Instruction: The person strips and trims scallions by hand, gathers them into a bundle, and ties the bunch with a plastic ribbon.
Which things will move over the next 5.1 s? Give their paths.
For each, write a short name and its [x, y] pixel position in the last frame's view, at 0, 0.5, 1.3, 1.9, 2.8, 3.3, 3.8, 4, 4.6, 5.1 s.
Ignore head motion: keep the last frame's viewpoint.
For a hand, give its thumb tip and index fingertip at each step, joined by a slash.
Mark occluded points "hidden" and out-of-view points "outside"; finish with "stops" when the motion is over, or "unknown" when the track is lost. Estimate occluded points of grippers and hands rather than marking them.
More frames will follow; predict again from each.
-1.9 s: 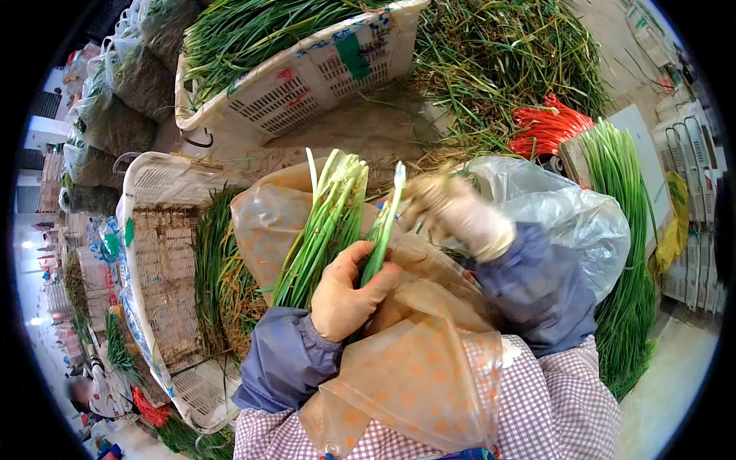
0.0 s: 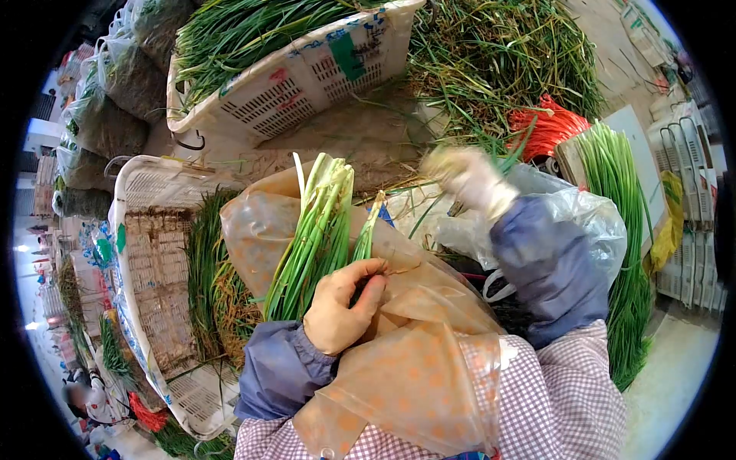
bunch of untrimmed scallions: [316, 236] [311, 231] [313, 245] [322, 242] [322, 246] [330, 258] [330, 258] [333, 256] [328, 247] [318, 242]
bunch of stripped scallions: [471, 172] [435, 213] [400, 223] [510, 162] [457, 207] [419, 219] [386, 250] [396, 246] [388, 219] [485, 150]
left hand: [378, 282]/[382, 267] [347, 262]/[347, 244] [350, 281]/[343, 273] [340, 276]/[332, 274] [352, 287]/[341, 259] [339, 276]/[329, 260] [344, 278]/[331, 267] [353, 287]/[337, 268] [352, 275]/[344, 262] [368, 304]/[368, 284]
right hand: [434, 172]/[424, 164] [375, 240]/[371, 234] [350, 258]/[339, 248] [503, 103]/[507, 88] [432, 169]/[423, 161] [374, 235]/[374, 239] [351, 273]/[342, 267] [361, 272]/[350, 267] [343, 235]/[336, 235] [544, 59]/[537, 59]

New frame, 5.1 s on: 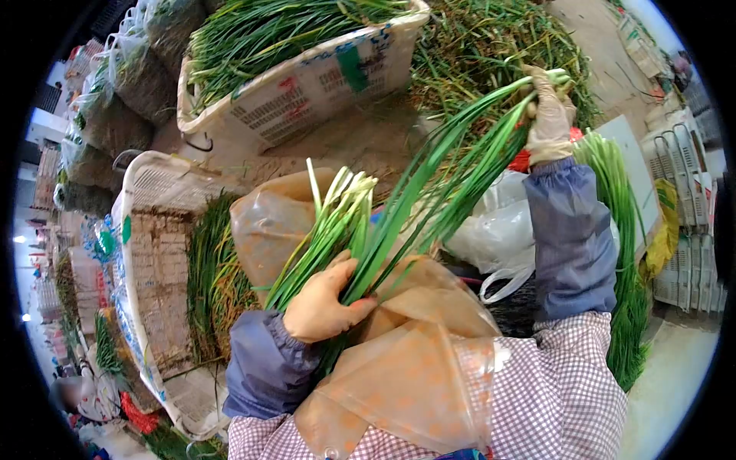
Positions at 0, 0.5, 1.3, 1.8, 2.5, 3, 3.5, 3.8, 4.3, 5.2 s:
bunch of untrimmed scallions: [328, 236] [332, 230] [331, 232] [346, 235] [330, 234] [340, 228] [334, 262] [331, 275] [328, 270] [352, 260]
bunch of stripped scallions: [483, 155] [476, 163] [438, 212] [463, 209] [509, 154] [399, 220] [419, 225] [374, 232] [435, 217] [409, 213]
left hand: [374, 296]/[373, 277] [382, 322]/[392, 310] [393, 276]/[391, 256] [363, 259]/[364, 264] [384, 301]/[384, 289] [371, 269]/[357, 252] [313, 253]/[313, 235] [315, 259]/[311, 246] [292, 251]/[294, 238] [358, 262]/[356, 250]
right hand: [536, 71]/[530, 71] [479, 119]/[466, 124] [412, 227]/[406, 227] [464, 148]/[455, 166] [536, 86]/[532, 83] [369, 207]/[362, 202] [403, 179]/[396, 180] [334, 258]/[325, 231] [451, 174]/[440, 177] [375, 225]/[369, 214]

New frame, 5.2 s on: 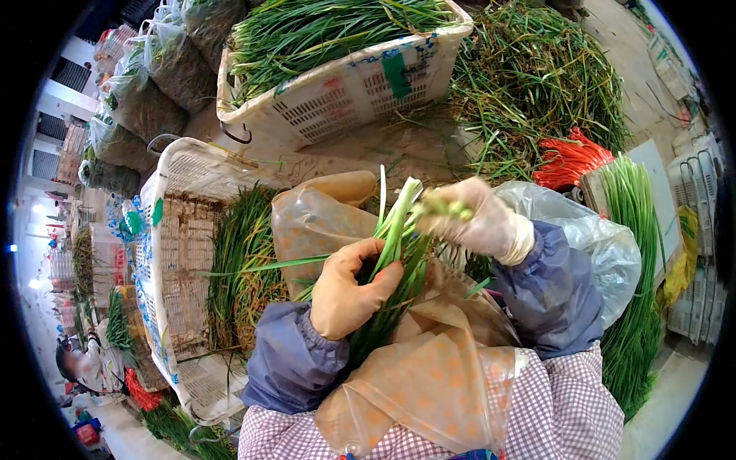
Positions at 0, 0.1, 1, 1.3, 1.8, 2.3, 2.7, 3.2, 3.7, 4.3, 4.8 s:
bunch of untrimmed scallions: [393, 264] [395, 264] [376, 276] [386, 284] [349, 260] [355, 258] [315, 264] [354, 250] [308, 261] [380, 275] [390, 287]
bunch of stripped scallions: [454, 224] [479, 213] [570, 164] [517, 215] [468, 220] [435, 224] [466, 213] [469, 187] [459, 203] [511, 175] [518, 162]
left hand: [401, 267]/[398, 255] [393, 266]/[389, 255] [342, 276]/[329, 226] [420, 261]/[388, 188] [344, 248]/[344, 214] [351, 250]/[357, 218] [299, 249]/[306, 217] [355, 230]/[356, 198] [310, 241]/[312, 210] [400, 273]/[393, 242] [472, 182]/[486, 156]
right hand: [422, 232]/[415, 222] [466, 174]/[464, 164] [618, 135]/[611, 120] [446, 216]/[452, 218] [436, 186]/[435, 186] [398, 188]/[396, 196] [476, 153]/[466, 157] [444, 162]/[437, 157] [461, 138]/[460, 151] [541, 95]/[546, 107] [534, 81]/[541, 94]

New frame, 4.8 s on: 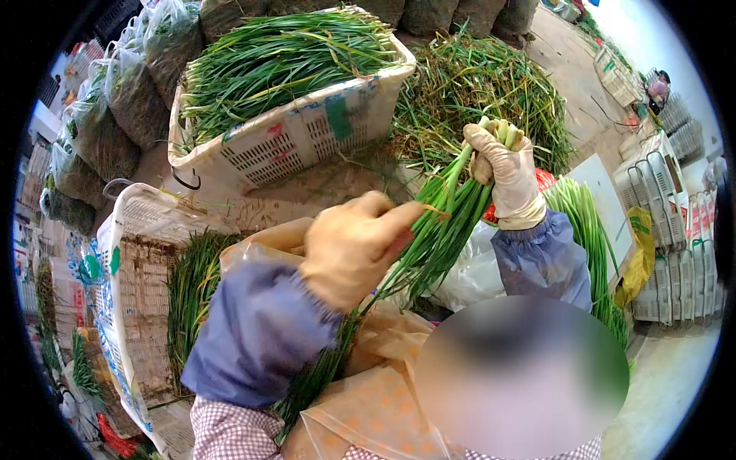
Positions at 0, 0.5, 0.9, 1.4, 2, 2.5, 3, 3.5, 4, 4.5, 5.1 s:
bunch of untrimmed scallions: [322, 362] [322, 362] [322, 362] [322, 362] [322, 362] [322, 362] [339, 329] [326, 318] [314, 316] [311, 319] [314, 323]
bunch of stripped scallions: [451, 209] [474, 202] [464, 202] [473, 208] [481, 199] [529, 162] [414, 275] [414, 268] [403, 272] [384, 281] [382, 284]
left hand: [406, 235]/[417, 211] [331, 192]/[327, 184] [427, 159]/[424, 135] [342, 176]/[347, 170] [462, 205]/[466, 190] [311, 215]/[304, 195] [356, 324]/[328, 272] [317, 286]/[327, 264] [312, 293]/[313, 262] [309, 282]/[305, 263] [336, 293]/[328, 271]
right hand: [466, 130]/[474, 141] [526, 128]/[527, 141] [503, 124]/[508, 139] [532, 126]/[534, 140] [507, 122]/[512, 135] [611, 129]/[597, 126] [358, 286]/[359, 278] [383, 237]/[375, 236] [381, 247]/[384, 242] [344, 267]/[340, 266] [342, 285]/[339, 280]

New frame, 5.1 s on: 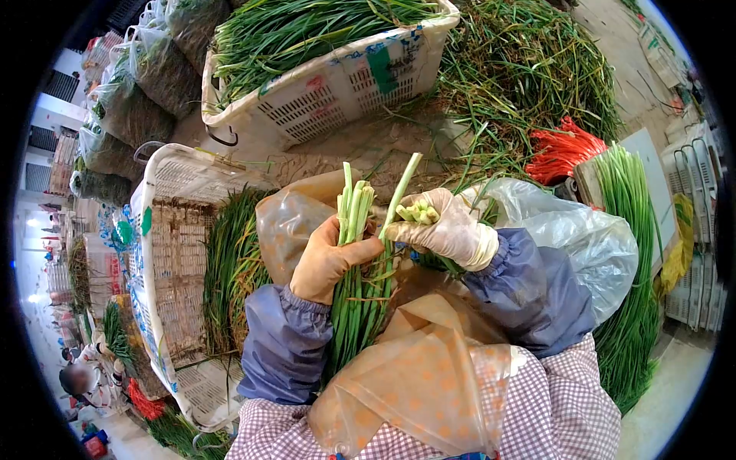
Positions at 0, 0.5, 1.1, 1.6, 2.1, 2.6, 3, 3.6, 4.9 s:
bunch of untrimmed scallions: [354, 274] [350, 273] [320, 272] [335, 268] [353, 262] [333, 247] [379, 253] [371, 256] [332, 263]
bunch of stripped scallions: [431, 236] [490, 204] [474, 193] [426, 223] [450, 201] [463, 223] [457, 219] [458, 231] [490, 162]
left hand: [379, 244]/[372, 220] [376, 249]/[365, 230] [340, 230]/[343, 210] [354, 216]/[350, 195] [392, 206]/[388, 200] [346, 168]/[336, 167] [407, 200]/[402, 193] [401, 226]/[389, 214] [351, 218]/[350, 194]
right hand: [387, 235]/[384, 229] [501, 133]/[505, 132] [510, 111]/[505, 107] [394, 187]/[394, 184] [436, 146]/[428, 148] [441, 200]/[440, 196] [421, 185]/[421, 185] [421, 210]/[425, 211] [528, 98]/[526, 88]

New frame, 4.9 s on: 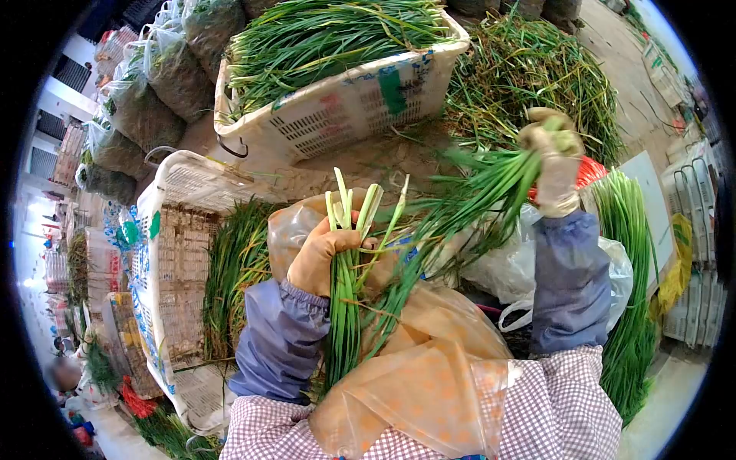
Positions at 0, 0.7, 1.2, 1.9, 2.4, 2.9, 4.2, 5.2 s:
bunch of untrimmed scallions: [345, 282] [345, 279] [367, 279] [328, 275] [372, 274] [365, 285] [368, 285] [373, 282]
bunch of stripped scallions: [492, 190] [436, 238] [442, 240] [517, 202] [457, 230] [422, 247] [452, 218] [457, 244]
left hand: [359, 238]/[359, 215] [357, 229]/[357, 209] [383, 224]/[377, 215] [333, 215]/[334, 204] [390, 225]/[384, 210] [378, 246]/[378, 233] [389, 237]/[384, 230] [380, 240]/[380, 228]
right hand: [531, 129]/[530, 119] [406, 206]/[413, 203] [401, 194]/[406, 194] [564, 123]/[567, 126] [421, 200]/[420, 194] [387, 241]/[385, 231] [448, 145]/[452, 142] [422, 214]/[416, 199]

